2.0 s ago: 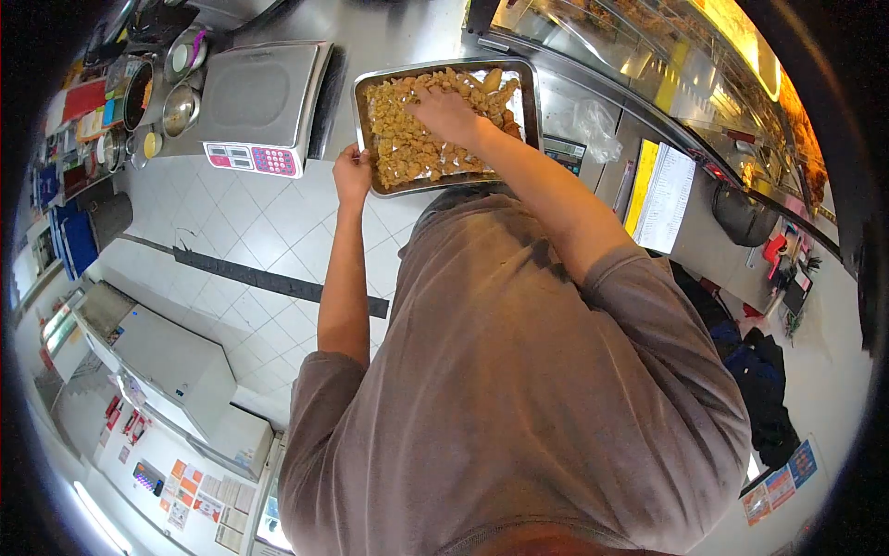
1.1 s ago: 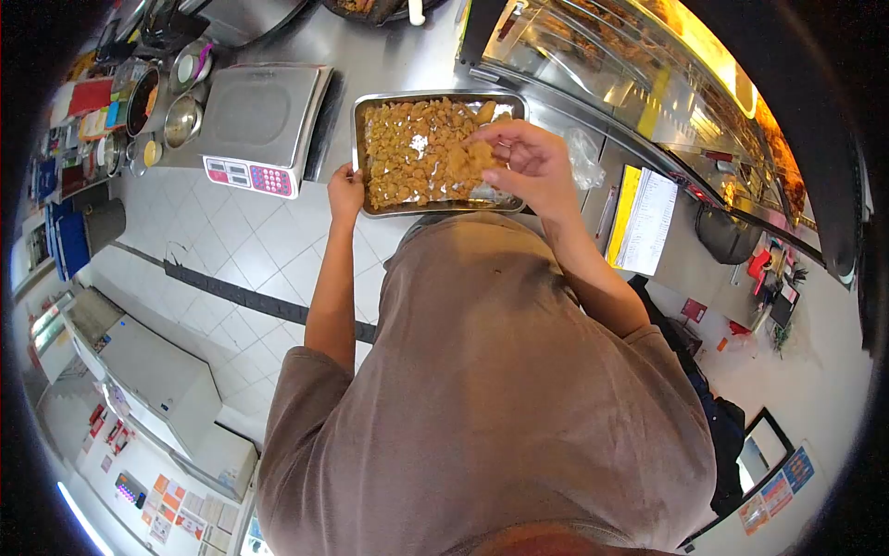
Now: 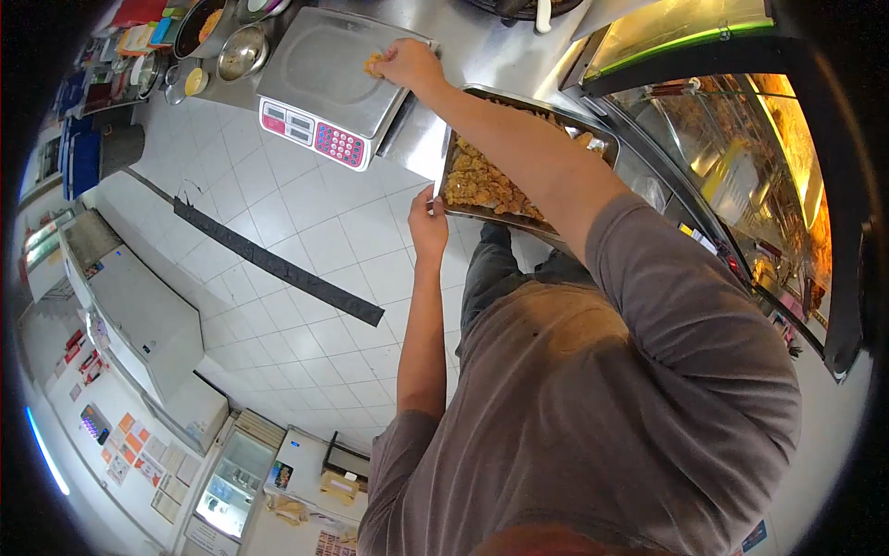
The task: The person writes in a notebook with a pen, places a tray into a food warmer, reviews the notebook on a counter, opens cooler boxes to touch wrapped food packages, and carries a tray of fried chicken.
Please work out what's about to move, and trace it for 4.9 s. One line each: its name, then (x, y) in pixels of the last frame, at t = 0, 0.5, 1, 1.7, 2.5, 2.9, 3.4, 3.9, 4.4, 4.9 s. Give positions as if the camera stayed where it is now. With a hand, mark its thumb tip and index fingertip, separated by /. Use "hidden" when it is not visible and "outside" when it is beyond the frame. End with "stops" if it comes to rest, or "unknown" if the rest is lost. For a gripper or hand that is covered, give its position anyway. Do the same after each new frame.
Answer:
metal tray of fried chicken: (517, 170) (538, 168) (592, 204) (723, 329) (739, 302) (751, 257) (759, 238) stops
notebook with yellow cover: (681, 276) (681, 276) (681, 276) (681, 276) (681, 276) (681, 276) (681, 276) (682, 284) (672, 273) (610, 264)
left hand: (439, 198)/(433, 186) (442, 169)/(440, 157) (458, 171)/(454, 166) (719, 264)/(716, 250) (747, 258)/(754, 238) (684, 307)/(689, 292) (633, 288)/(632, 271) (653, 294)/(654, 277) (640, 287)/(632, 258) (587, 292)/(577, 264)
right hand: (370, 71)/(390, 62) (606, 197)/(609, 188) (648, 226)/(650, 223) (716, 365)/(716, 362) (720, 335)/(718, 334) (726, 276)/(731, 274) (702, 300)/(702, 299) (678, 314)/(681, 306) (684, 343)/(688, 320) (639, 327)/(646, 309)

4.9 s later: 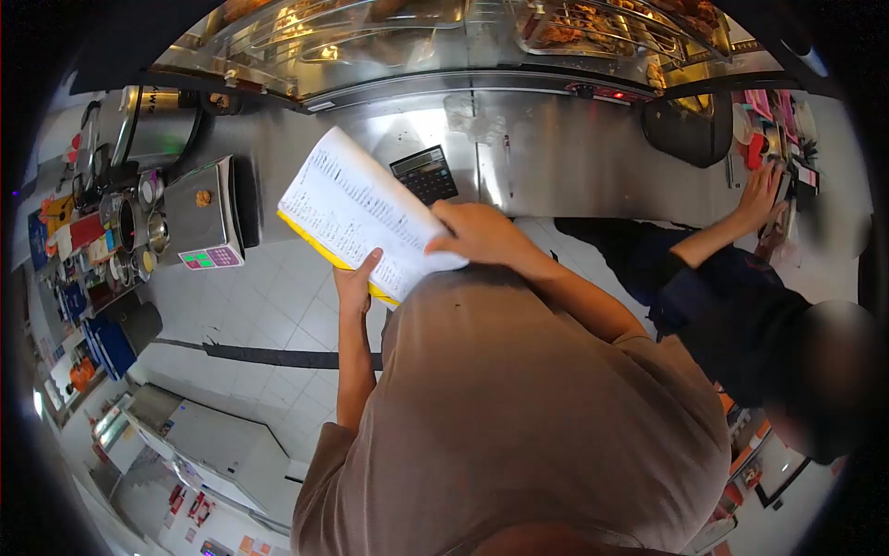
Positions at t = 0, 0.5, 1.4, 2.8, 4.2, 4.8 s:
notebook with yellow cover: (364, 215) (259, 250) (288, 251) (320, 196) (342, 228) (285, 373)
black calculator: (424, 177) (424, 177) (424, 177) (367, 261) (377, 275) (289, 369)
red and clear pen: (508, 164) (508, 164) (508, 164) (508, 164) (340, 237) (257, 345)
crumpled clear plastic bag: (479, 122) (479, 122) (458, 153) (424, 248) hidden hidden
left hand: (379, 252)/(361, 234) (266, 281)/(263, 276) (292, 276)/(289, 275) (345, 244)/(335, 227) (353, 275)/(360, 263) (300, 381)/(298, 374)
right hand: (431, 249)/(442, 225) (480, 247)/(481, 266) (462, 163)/(467, 147) (379, 237)/(381, 226) (344, 253)/(342, 235) (270, 354)/(274, 348)

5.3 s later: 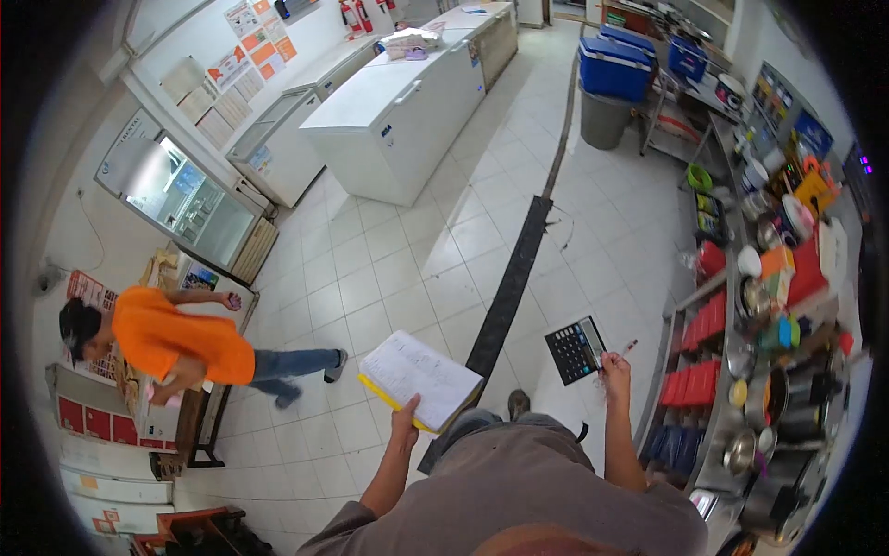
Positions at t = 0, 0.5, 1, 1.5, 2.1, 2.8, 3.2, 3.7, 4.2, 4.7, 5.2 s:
notebook with yellow cover: (420, 379) (379, 266) (402, 136) (396, 94) (395, 82) stops
black calculator: (575, 350) (469, 176) (508, 132) (458, 64) (405, 60) (395, 67) (397, 76) stops
red and clear pen: (621, 353) (508, 170) (533, 133) (481, 59) (415, 52) (394, 64) (403, 71) stops
crumpled clear plastic bag: (600, 388) (499, 200) (522, 152) (477, 71) hidden hidden (417, 70) (418, 66) (412, 72) (419, 75) (418, 75)
left hand: (418, 398)/(413, 392) (378, 267)/(375, 271) (399, 132)/(397, 137) (396, 89)/(393, 93) (384, 86)/(376, 89) (414, 72)/(410, 77) (410, 61)/(406, 66) (414, 62)/(410, 67) (412, 71)/(412, 73) (420, 74)/(420, 77) (420, 74)/(419, 77)
right hand: (601, 352)/(600, 362) (493, 174)/(495, 181) (524, 134)/(523, 138) (472, 63)/(474, 67) (411, 56)/(415, 59) (397, 63)/(397, 66) (404, 69)/(404, 72) (403, 66)/(406, 73) (415, 38)/(412, 32) (412, 40)/(407, 37) (405, 31)/(401, 32)

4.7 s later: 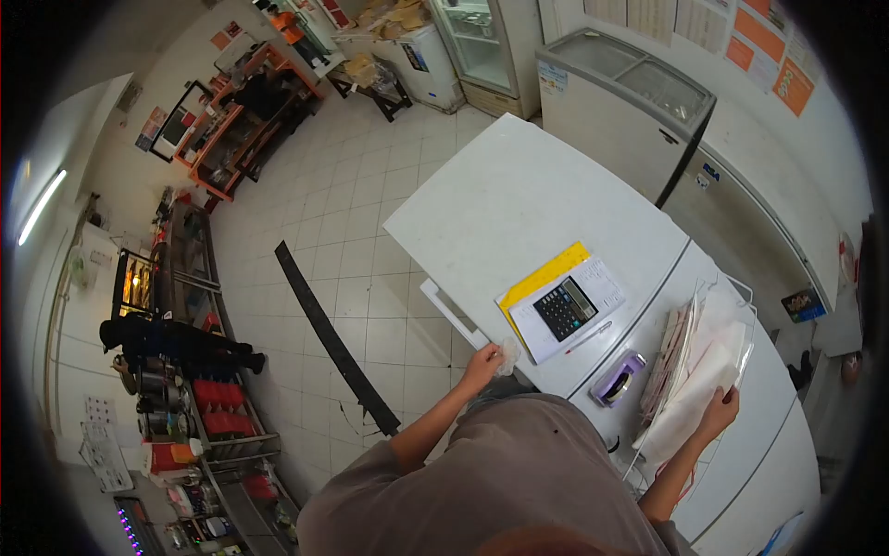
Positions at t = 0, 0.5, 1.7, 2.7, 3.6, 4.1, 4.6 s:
black calculator: (564, 309) (564, 309) (564, 309) (564, 309) (537, 266) (533, 224) (533, 224)
crumpled clear plastic bag: (507, 356) (501, 353) (493, 351) (474, 310) (498, 256) stops
white wire basket of paper bags: (690, 382) (700, 381) (699, 372) (683, 378) (652, 359) stops
left hand: (502, 358)/(504, 355) (494, 357)/(496, 353) (489, 356)/(489, 352) (474, 311)/(475, 308) (501, 258)/(493, 254) (507, 259)/(498, 255) (508, 259)/(499, 256)
right hand: (718, 392)/(736, 382) (745, 383)/(753, 370) (745, 367)/(753, 352) (718, 364)/(735, 347) (564, 275)/(568, 278) (609, 318)/(616, 304) (602, 323)/(608, 305)

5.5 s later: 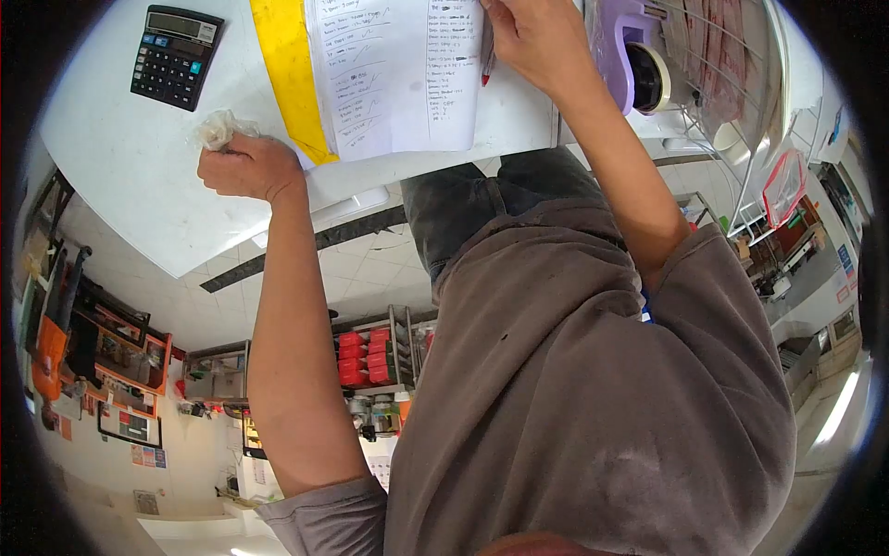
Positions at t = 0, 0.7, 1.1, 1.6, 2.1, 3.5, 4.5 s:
left hand: (229, 127)/(220, 136) (228, 127)/(219, 135) (229, 127)/(217, 136) (226, 127)/(219, 135) (229, 132)/(216, 137) (229, 127)/(215, 137) (373, 55)/(406, 18)
right hand: outside (475, 139)/(438, 98) (474, 157)/(440, 120) (469, 100)/(448, 52) (466, 54)/(453, 1) (467, 33)/outside (483, 33)/(484, 5)

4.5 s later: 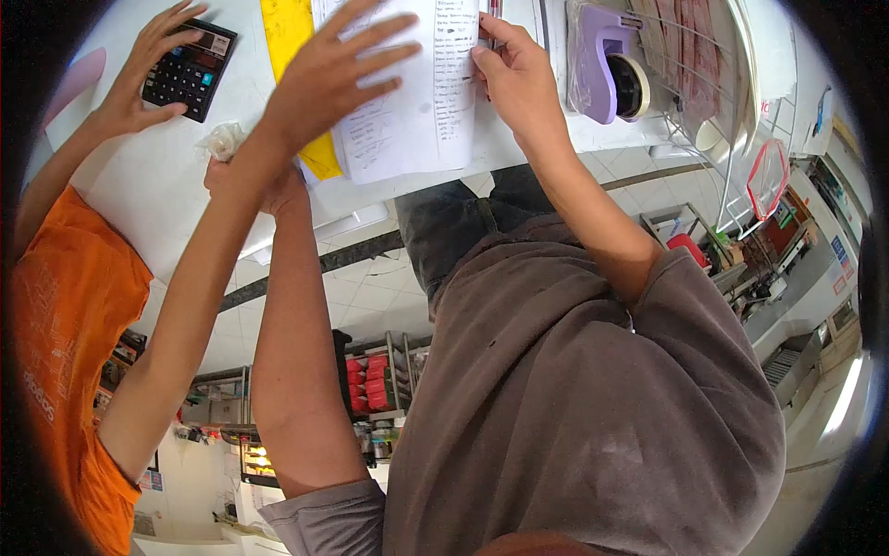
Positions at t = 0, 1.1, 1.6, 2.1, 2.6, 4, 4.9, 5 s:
left hand: (378, 71)/(408, 37) (250, 133)/(228, 147) (239, 148)/(226, 151) (278, 129)/(307, 104) (238, 148)/(223, 150) (245, 146)/(229, 149) (247, 138)/(242, 125) (268, 139)/(266, 120)
right hand: (478, 51)/(477, 25) (467, 81)/(459, 50) (370, 7)/outside outside outside (398, 113)/(346, 84) unknown

